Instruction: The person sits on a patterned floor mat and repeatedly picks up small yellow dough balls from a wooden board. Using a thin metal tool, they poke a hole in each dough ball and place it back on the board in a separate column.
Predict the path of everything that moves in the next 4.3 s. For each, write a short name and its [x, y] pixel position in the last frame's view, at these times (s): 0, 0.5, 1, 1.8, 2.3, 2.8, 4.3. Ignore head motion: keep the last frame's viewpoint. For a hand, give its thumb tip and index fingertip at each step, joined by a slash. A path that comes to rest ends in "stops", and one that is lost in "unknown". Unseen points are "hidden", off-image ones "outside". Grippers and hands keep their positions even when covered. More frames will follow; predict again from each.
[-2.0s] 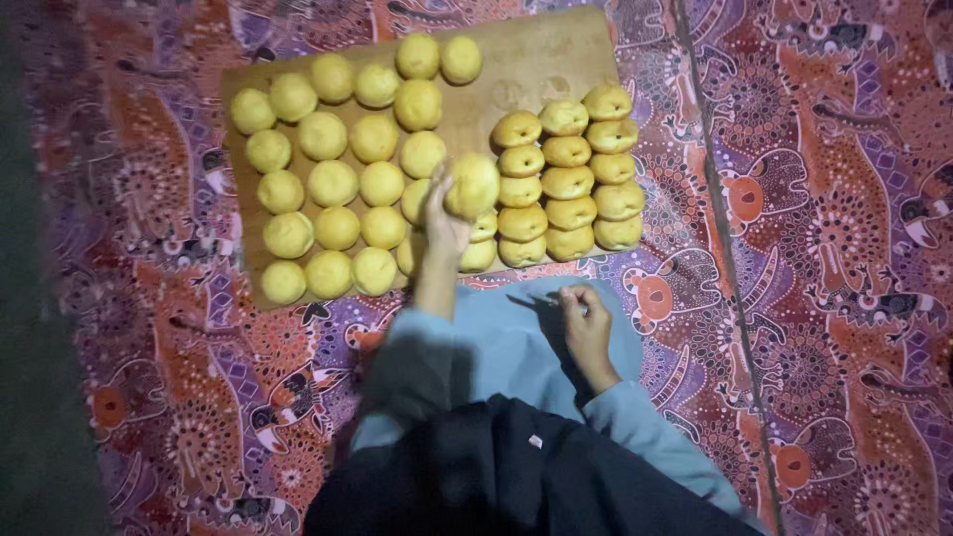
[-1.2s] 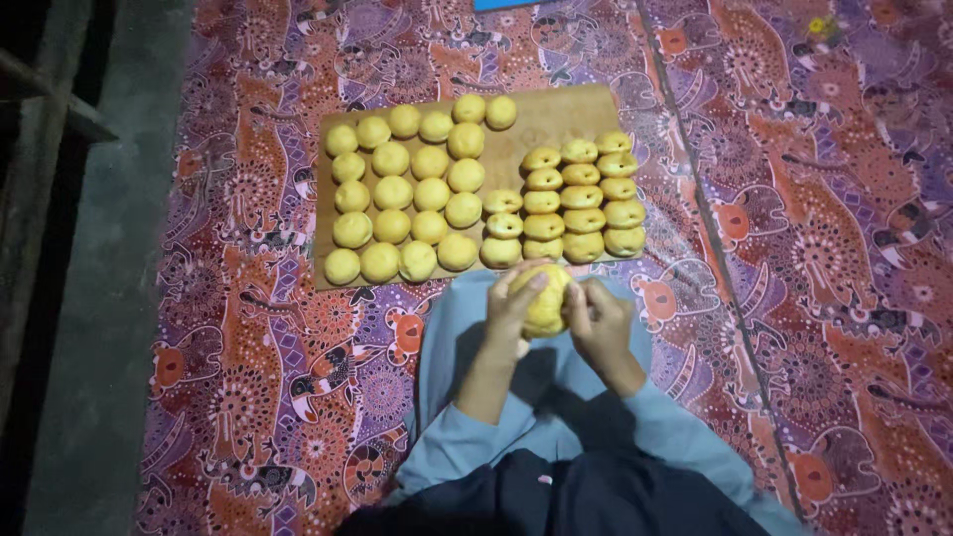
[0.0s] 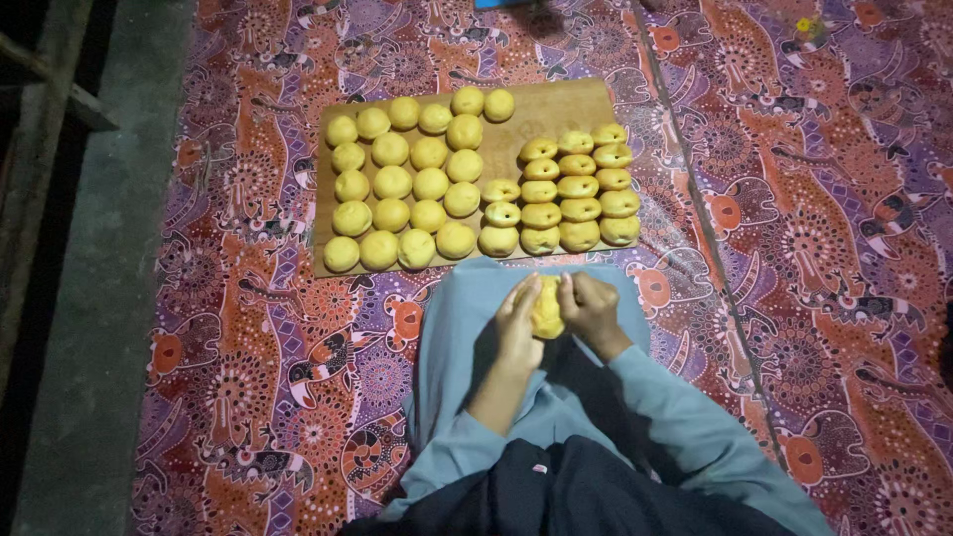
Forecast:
thin metal tool: hidden hidden [597, 272] [575, 274] [586, 268] [573, 294] hidden
yellow dough ball: [545, 307] [535, 283] [504, 186] [519, 178] stops
yellow dough ball: [499, 104] [499, 104] [499, 104] [515, 102] [538, 160] [522, 275] [550, 284]
left hand: [533, 288]/[536, 276] [563, 306]/[541, 263] [499, 205]/[509, 173] [517, 111]/[494, 89] [511, 161]/[519, 146] [509, 260]/[514, 247] [564, 307]/[557, 270]
right hand: [559, 276]/[567, 293] [553, 261]/[561, 273] [618, 257]/[614, 266] [590, 267]/[590, 274] [594, 263]/[593, 268] [587, 298]/[586, 301] [568, 263]/[576, 275]

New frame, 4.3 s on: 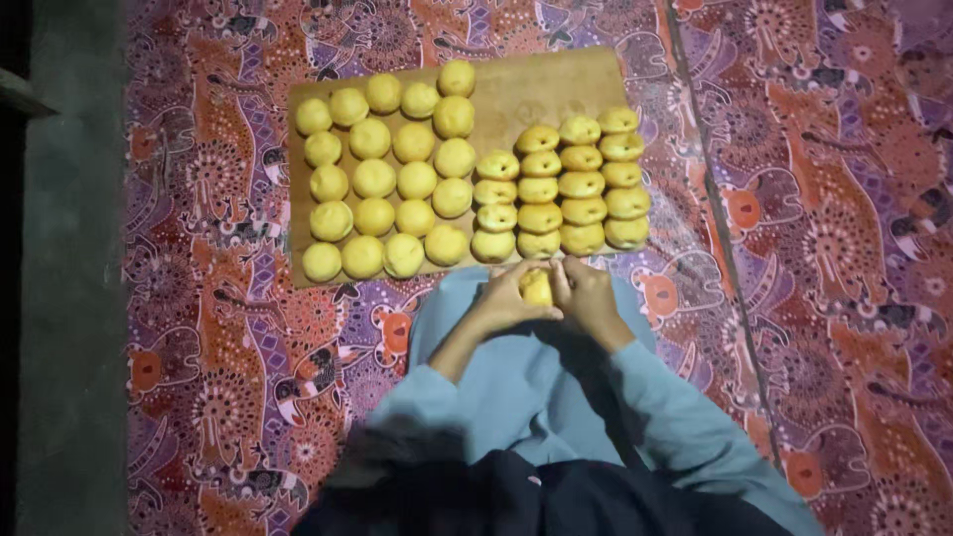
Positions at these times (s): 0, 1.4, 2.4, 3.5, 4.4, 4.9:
thin metal tool: hidden [581, 275] [548, 283] hidden hidden [568, 265]
wooden board: [465, 167] [469, 164] [493, 149] stops
yellow dough ball: [536, 286] [517, 119] stops
yellow dough ball: [447, 244] [447, 244] [466, 230] [462, 376] [485, 310] [484, 237]
left hand: [551, 311]/[544, 267] [305, 186]/[294, 203] [479, 241]/[453, 209] [446, 374]/[456, 346] [499, 344]/[485, 294] [483, 239]/[490, 211]
right hand: [555, 262]/[565, 275] [599, 262]/[599, 274] [566, 274]/[568, 289] [482, 387]/[488, 394] [486, 293]/[501, 305] [588, 243]/[592, 260]

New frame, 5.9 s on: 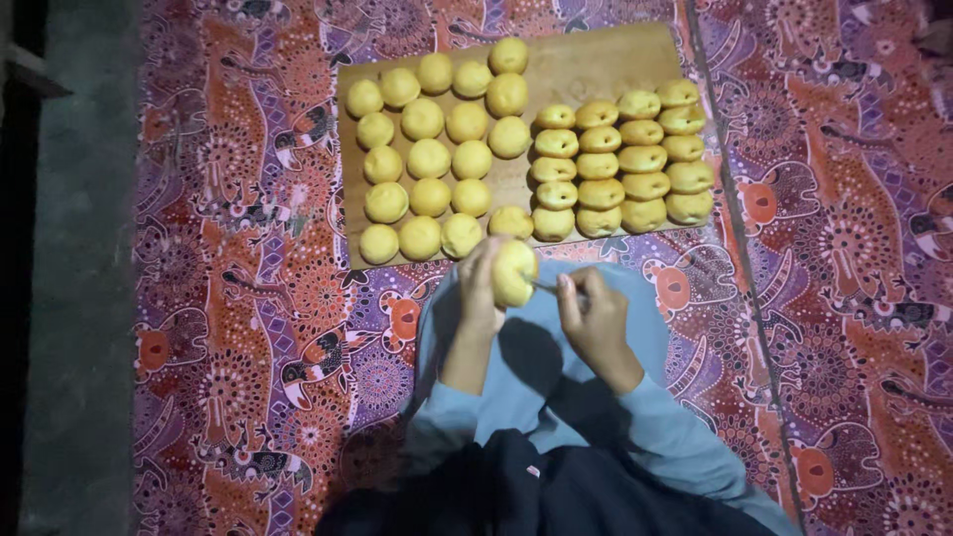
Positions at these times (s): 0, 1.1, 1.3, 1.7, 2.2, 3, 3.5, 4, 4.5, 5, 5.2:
thin metal tool: [554, 289] [591, 237] [597, 229] [649, 234] [577, 213] hidden hidden [618, 198] [651, 204] [569, 195] [559, 235]
yellow dough ball: [512, 272] [544, 264] [521, 199] [509, 197] stops
yellow dough ball: [509, 137] [509, 137] [509, 137] [512, 124] [503, 188] [541, 284] [543, 259] [516, 164] [504, 171] stops
yellow dough ball: [506, 95] [506, 95] [506, 95] [506, 95] [506, 95] [506, 95] [506, 95] [506, 95] [509, 82] [507, 204] [519, 241]
left hand: [492, 243]/[507, 239] [548, 297]/[548, 248] [518, 214]/[534, 186] [518, 128]/[498, 103] [484, 160]/[492, 154] [520, 253]/[534, 248] [567, 265]/[557, 239] [512, 175]/[530, 152] [522, 79]/[502, 51] [482, 167]/[496, 159] [511, 211]/[521, 194]
right hand: [558, 276]/[564, 282] [574, 240]/[581, 254] [619, 207]/[617, 224] [678, 215]/[667, 231] [589, 216]/[593, 214] [564, 261]/[573, 278] [559, 237]/[569, 253] [643, 176]/[641, 194] [681, 183]/[670, 206] [583, 195]/[586, 197] [560, 224]/[571, 231]

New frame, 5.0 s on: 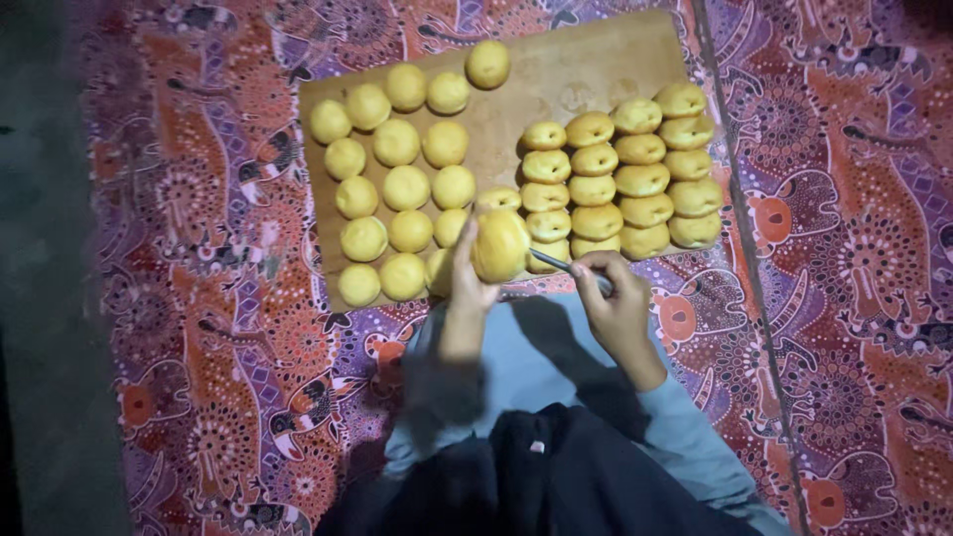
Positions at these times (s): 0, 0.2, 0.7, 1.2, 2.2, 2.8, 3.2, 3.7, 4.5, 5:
thin metal tool: [563, 265] [553, 316] hidden hidden [702, 296] [655, 276] [571, 299] [539, 398] hidden hidden
yellow dough ball: [500, 246] [514, 292] [542, 347] [534, 341] [490, 174] stops
yellow dough ball: [487, 64] [487, 64] [487, 64] [487, 64] [487, 64] [533, 137] [501, 264] [494, 298] [524, 336] [533, 347]
left hand: [470, 225]/[484, 211] [501, 283]/[512, 259] [523, 347]/[533, 331] [553, 352]/[539, 317] [499, 156]/[511, 145] [522, 139]/[505, 107] [474, 266]/[487, 243] [462, 360]/[474, 318] [507, 347]/[513, 338] [516, 348]/[524, 340]
right hand: [578, 266]/[581, 267] [554, 306]/[566, 311] [570, 360]/[574, 370] [556, 329]/[568, 345] [743, 283]/[725, 298] [686, 266]/[675, 275] [594, 302]/[593, 300] [568, 404]/[574, 401] [537, 362]/[549, 372] [541, 360]/[545, 361]

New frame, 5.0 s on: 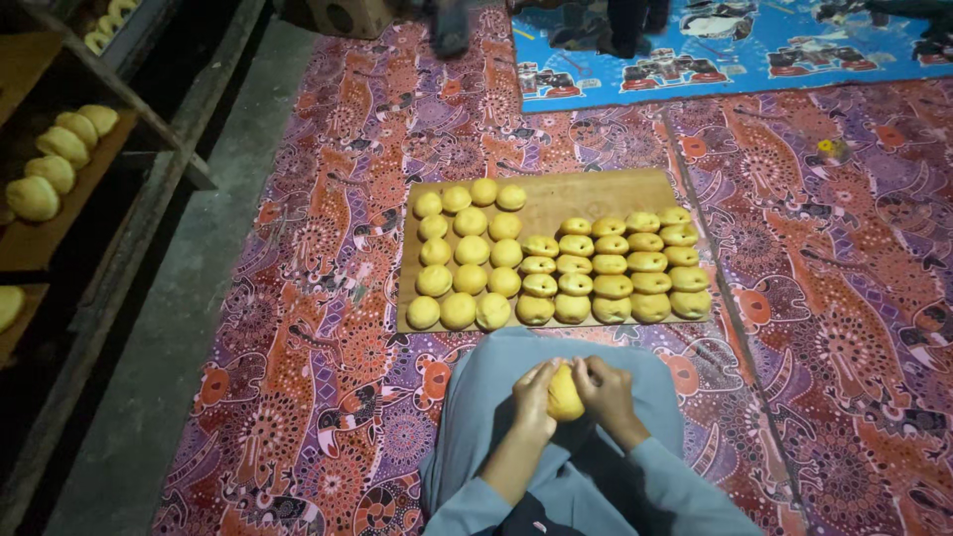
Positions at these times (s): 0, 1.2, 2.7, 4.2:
yellow dough ball: [564, 392] [564, 397] [546, 246] [546, 246]
yellow dough ball: [493, 310] [493, 310] [493, 310] [540, 373]
left hand: [554, 361]/[561, 360] [554, 369]/[561, 365] [512, 261]/[513, 256] [537, 342]/[542, 333]
right hand: [575, 362]/[578, 368] [587, 367]/[590, 379] [702, 317]/[692, 333] [559, 345]/[562, 361]

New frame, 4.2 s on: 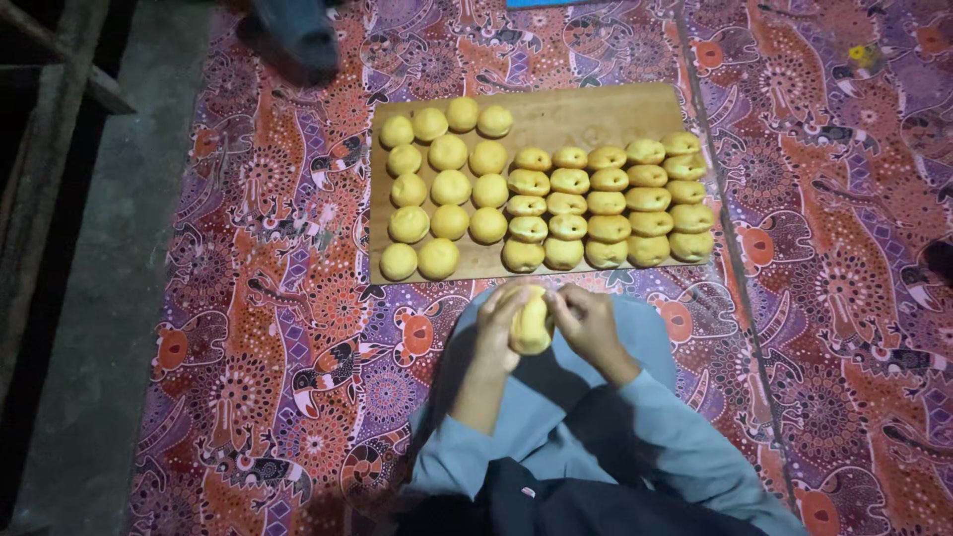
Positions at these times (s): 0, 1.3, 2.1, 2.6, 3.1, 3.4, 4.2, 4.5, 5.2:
thin metal tool: hidden [605, 266] [549, 278] [542, 265] [537, 255] [534, 249] [606, 251] [611, 262] [621, 271]
yellow dough ball: [530, 320] [482, 266] stops
yellow dough ball: [487, 225] [488, 219] [517, 264] [537, 299] [526, 291] [495, 249] [493, 225] [485, 215] [482, 216]
left hand: [527, 292]/[533, 279] [490, 228]/[469, 201] [506, 246]/[506, 232] [534, 272]/[540, 264] [518, 271]/[525, 265] [498, 271]/[502, 236] [486, 259]/[500, 209] [494, 260]/[491, 212] [506, 194]/[480, 169]
right hand: [551, 293]/[554, 309] [626, 246]/[625, 264] [557, 271]/[564, 278] [556, 272]/[558, 284] [531, 260]/[545, 274] [547, 229]/[555, 244] [628, 231]/[624, 254] [633, 241]/[629, 265] [642, 251]/[637, 272]

